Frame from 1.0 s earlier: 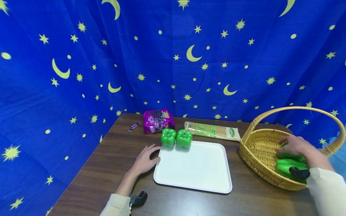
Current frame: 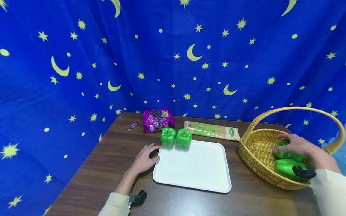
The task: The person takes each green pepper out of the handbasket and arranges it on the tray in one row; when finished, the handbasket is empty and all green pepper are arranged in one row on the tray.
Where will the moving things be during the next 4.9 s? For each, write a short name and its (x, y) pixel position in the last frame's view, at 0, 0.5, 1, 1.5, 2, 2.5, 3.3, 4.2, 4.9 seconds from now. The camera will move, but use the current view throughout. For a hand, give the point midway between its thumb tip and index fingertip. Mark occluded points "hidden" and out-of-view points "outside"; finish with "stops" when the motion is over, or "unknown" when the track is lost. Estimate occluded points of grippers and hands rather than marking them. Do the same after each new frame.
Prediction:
green bell pepper: (288, 151) (284, 150) (276, 144) (272, 143) (264, 141) (244, 141) (223, 142) (204, 140) (203, 141)
right hand: (275, 144) (275, 144) (273, 136) (272, 136) (266, 135) (243, 137) (219, 139) (200, 137) (203, 140)

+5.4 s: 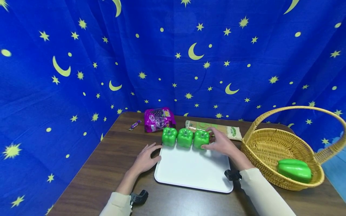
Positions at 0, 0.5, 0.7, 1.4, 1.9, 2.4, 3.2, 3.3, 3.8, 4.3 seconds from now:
green bell pepper: (294, 170) (294, 170) (294, 170) (294, 170) (294, 170) (294, 170) (294, 170) (292, 169) (282, 156) (277, 153)
right hand: (202, 139) (203, 137) (206, 136) (223, 138) (250, 144) (272, 149) (284, 165) (282, 162) (273, 150) (270, 148)

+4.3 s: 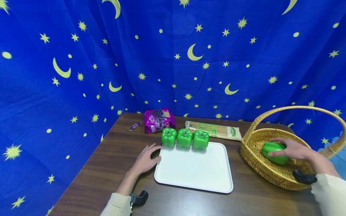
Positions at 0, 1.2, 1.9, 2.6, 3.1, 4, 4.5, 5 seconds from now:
right hand: (270, 148) (281, 149) (277, 143) (273, 145) (272, 147) (271, 147) (271, 146) (271, 144)

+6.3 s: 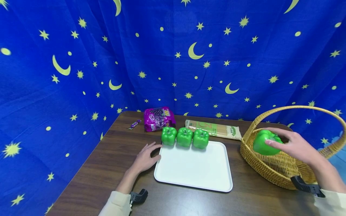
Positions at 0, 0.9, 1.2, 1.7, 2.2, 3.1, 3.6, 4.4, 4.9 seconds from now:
green bell pepper: (267, 143) (237, 140) (231, 141) (225, 144) (222, 146) (222, 147) stops
right hand: (265, 135) (233, 137) (227, 137) (220, 140) (217, 142) (220, 146) (220, 147) (225, 144) (223, 146)

